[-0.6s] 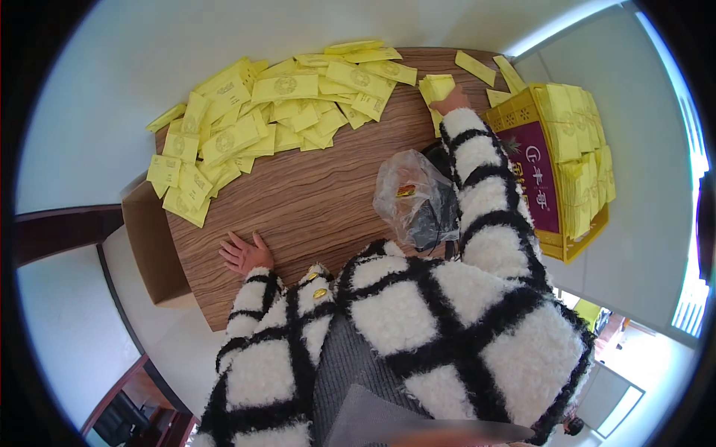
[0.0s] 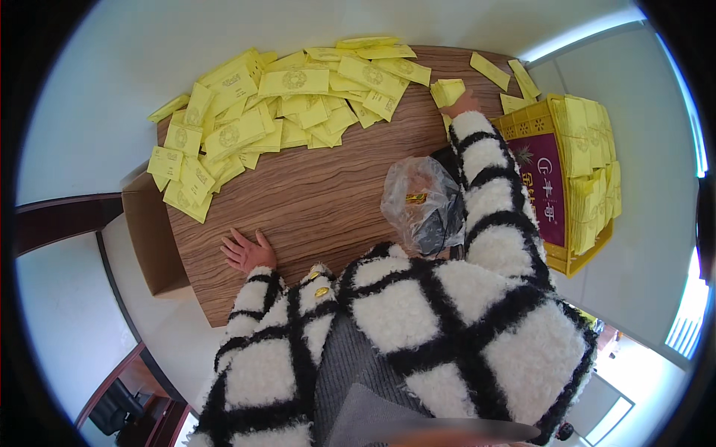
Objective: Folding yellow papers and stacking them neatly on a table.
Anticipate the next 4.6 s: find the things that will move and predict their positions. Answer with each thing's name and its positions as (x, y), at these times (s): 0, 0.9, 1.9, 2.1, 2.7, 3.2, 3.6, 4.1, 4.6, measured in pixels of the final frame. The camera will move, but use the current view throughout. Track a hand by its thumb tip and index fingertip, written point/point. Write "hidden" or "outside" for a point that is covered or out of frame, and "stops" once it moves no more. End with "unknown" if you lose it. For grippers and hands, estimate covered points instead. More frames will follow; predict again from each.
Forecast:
bundle of folded yellow papers: (447, 93) (458, 112) stops
folded yellow paper with emblem: (293, 82) (293, 82) (293, 82) (293, 82) (293, 82) (293, 82) (293, 82) (255, 223) (273, 254)
folded yellow paper with printed text: hidden hidden hidden hidden (207, 137) (242, 208) (268, 279) (281, 382) (281, 382)
left hand: (257, 232)/(230, 229) (246, 244)/(218, 241) (239, 252)/(211, 246) unknown
right hand: (440, 111)/(467, 95) (248, 133)/(247, 92) (221, 106)/(217, 80) (212, 105)/(202, 76) (243, 137)/(247, 127) (295, 214)/(297, 210) (322, 257)/(333, 257) (317, 252)/(325, 263) (315, 249)/(326, 259)

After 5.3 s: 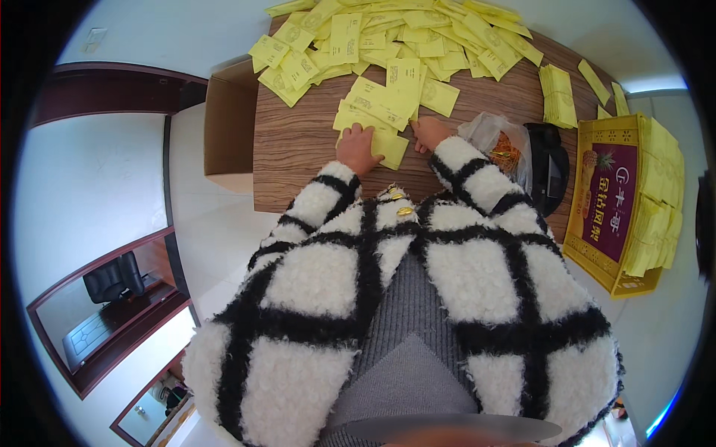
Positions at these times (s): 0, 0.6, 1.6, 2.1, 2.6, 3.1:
folded yellow paper with emblem: (362, 120) (362, 120) (387, 146) (392, 155) (388, 154) hidden
folded yellow paper with printed text: (378, 103) (378, 103) (378, 103) (378, 103) (399, 114) (426, 145)
left hand: (380, 157)/(371, 129) (377, 115)/(380, 82) (381, 162)/(381, 133) (386, 164)/(386, 130) (364, 129)/(361, 108) (378, 157)/(378, 149)

